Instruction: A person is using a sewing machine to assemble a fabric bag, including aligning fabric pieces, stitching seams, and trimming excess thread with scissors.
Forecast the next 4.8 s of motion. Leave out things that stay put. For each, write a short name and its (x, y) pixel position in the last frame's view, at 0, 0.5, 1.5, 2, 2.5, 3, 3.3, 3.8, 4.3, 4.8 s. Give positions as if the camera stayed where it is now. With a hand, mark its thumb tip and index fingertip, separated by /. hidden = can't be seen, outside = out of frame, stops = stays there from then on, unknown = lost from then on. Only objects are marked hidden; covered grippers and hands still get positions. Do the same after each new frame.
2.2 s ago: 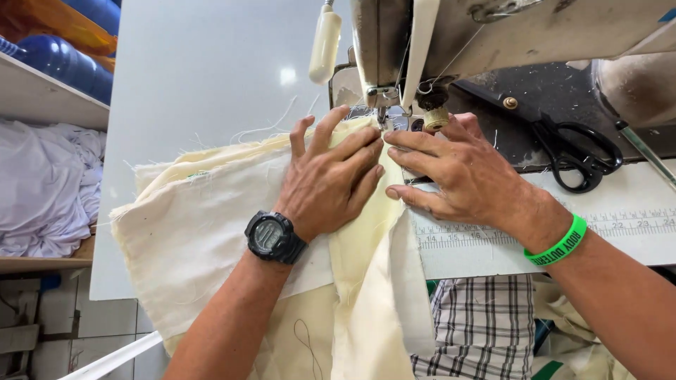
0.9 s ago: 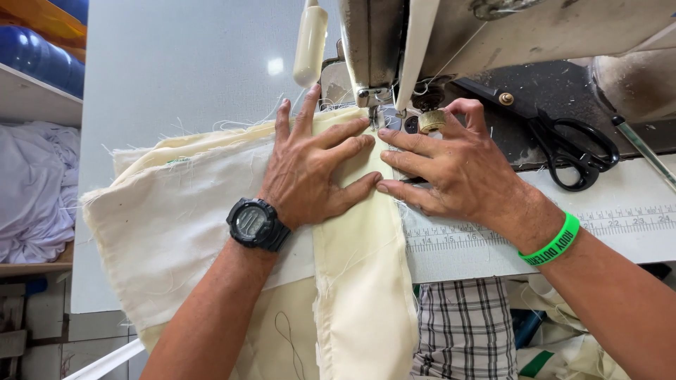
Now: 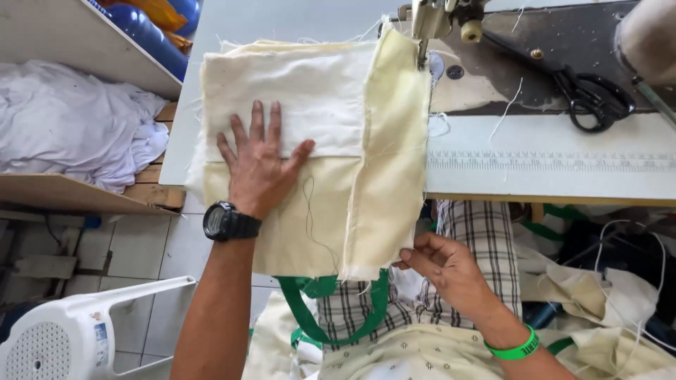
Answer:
cream fabric bag with green handles: (312, 164) (312, 159) (320, 145) (315, 130) (315, 148) (318, 147) (318, 146) (318, 148) (318, 159) (327, 147)
left hand: (306, 142)/(273, 101) (221, 168)/(206, 170) (246, 136)/(223, 104) (271, 180)/(303, 131) (379, 242)/(398, 204) (399, 240)/(422, 220) (416, 244)/(429, 229) (423, 258)/(430, 253) (430, 270)/(434, 263) (424, 265)/(427, 266)
right hand: (403, 254)/(404, 252) (405, 246)/(406, 230) (403, 245)/(395, 232) (390, 232)/(413, 205) (412, 242)/(404, 227) (414, 255)/(406, 237) (423, 272)/(420, 257) (433, 279)/(434, 259) (434, 285)/(437, 254) (482, 217)/(477, 192)

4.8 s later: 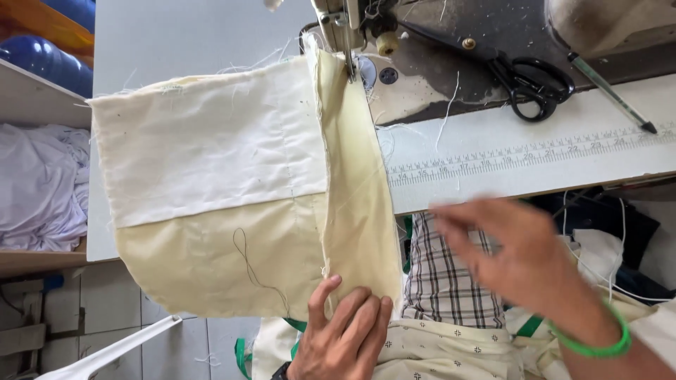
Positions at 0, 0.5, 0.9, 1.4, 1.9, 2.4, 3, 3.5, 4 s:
cream fabric bag with green handles: (254, 195) (240, 196) (245, 203) (242, 212) (239, 213) (239, 205) (239, 191) (232, 188) (242, 194)
black tailor scissors: (496, 63) (494, 65) (494, 85) (459, 279) (454, 270) (474, 259) (404, 218) (435, 198) (511, 98)
left hand: (382, 303)/(384, 304) (367, 233)/(381, 202) (323, 193)/(358, 161) (332, 191)/(361, 157) (371, 158)/(395, 127) (375, 123)/(407, 100) (352, 160)/(346, 146) (351, 156)/(345, 141) (352, 191)/(345, 185)
right hand: (433, 237)/(424, 210) (553, 103)/(539, 62) (518, 135)/(517, 66) (469, 346)/(487, 273) (467, 321)/(475, 280) (487, 314)/(490, 273) (429, 259)/(422, 255) (444, 246)/(447, 217) (522, 147)/(517, 114)

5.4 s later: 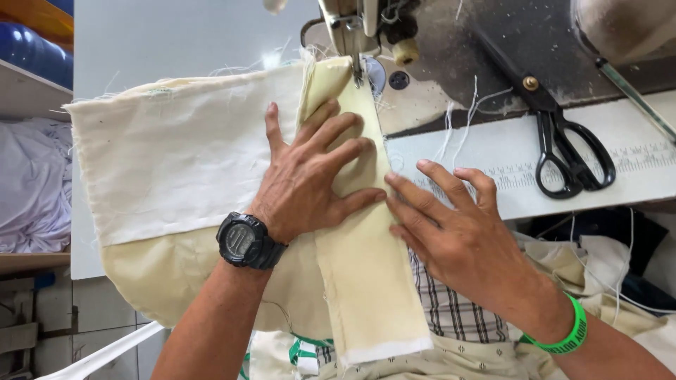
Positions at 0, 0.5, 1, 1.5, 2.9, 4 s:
cream fabric bag with green handles: (248, 211) (231, 199) (228, 178) (229, 154) (250, 161) (242, 161)
left hand: (385, 193)/(367, 149) (372, 191)/(364, 144) (369, 177)/(361, 129) (366, 139)/(353, 91) (374, 263)/(384, 251) (389, 267)/(396, 256)
right hand: (397, 224)/(392, 197) (373, 221)/(385, 211) (367, 203)/(381, 191) (364, 168)/(375, 152) (398, 269)/(394, 270) (403, 261)/(395, 253)

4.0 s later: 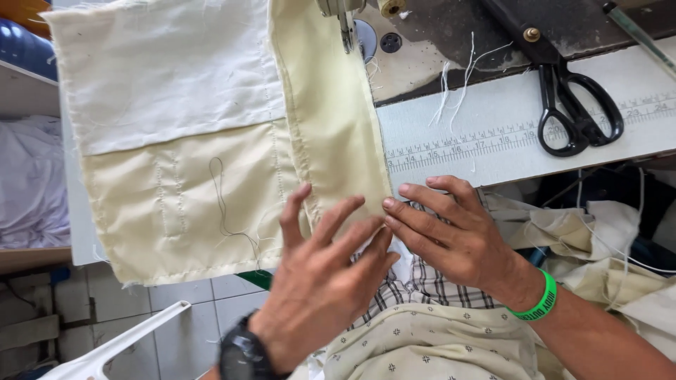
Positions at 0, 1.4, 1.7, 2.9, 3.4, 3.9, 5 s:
cream fabric bag with green handles: (227, 127) (213, 94) (212, 85) (197, 64) (187, 24) (196, 12) (195, 3)
left hand: (383, 230)/(390, 218) (366, 160)/(364, 124) (361, 151)/(359, 116) unknown
right hand: (398, 223)/(389, 216) (389, 184)/(372, 183) (386, 173)/(369, 178) (373, 160)/(360, 162) (384, 103)/(357, 110) (376, 104)/(358, 97) (358, 129)/(363, 116)

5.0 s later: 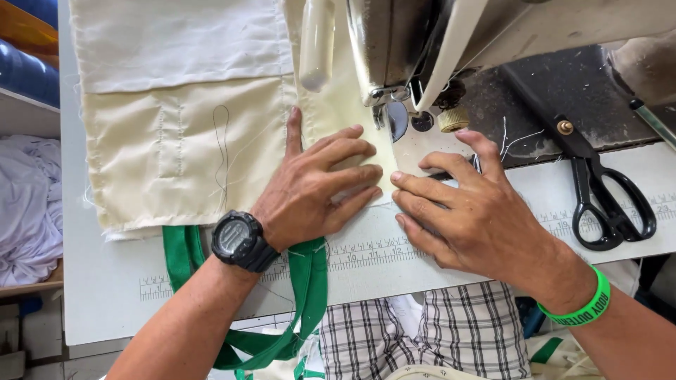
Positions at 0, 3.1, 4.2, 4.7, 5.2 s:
cream fabric bag with green handles: (232, 82) (210, 32) (114, 206) (125, 302) (126, 297)
black tailor scissors: (580, 153) (580, 153) (580, 153) (565, 225) (374, 310)
left hand: (378, 190)/(378, 176) (359, 105)/(359, 102) (238, 102)/(222, 78) (261, 250)/(245, 216) (260, 257)/(234, 237)

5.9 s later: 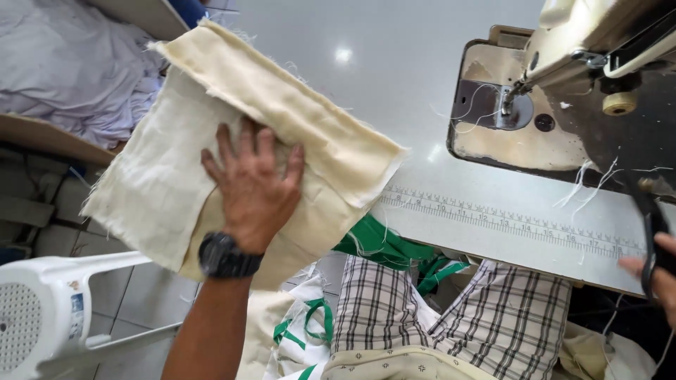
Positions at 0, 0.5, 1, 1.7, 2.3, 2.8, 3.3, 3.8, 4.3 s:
cream fabric bag with green handles: (243, 158) (298, 90) (319, 77) (319, 77) (326, 77) (328, 93) (322, 92) stops
black tailor scissors: (650, 216) (652, 178) (643, 220) hidden hidden hidden hidden hidden hidden
left hand: (295, 145)/(271, 131) (385, 30)/(350, 15) (183, 37)/(184, 67) (148, 113)/(138, 110) (163, 105)/(133, 52) (135, 74)/(122, 72) (124, 69)/(126, 52) (109, 105)/(127, 105) (137, 129)/(139, 100)
right hand: (619, 262)/(650, 232) (640, 225)/(648, 196) (618, 230)/(639, 190) (556, 231)/(563, 182) (313, 268)/(317, 229) (390, 122)/(405, 118) (436, 66)/(447, 70) (374, 256)/(380, 243) (374, 252)/(392, 229)

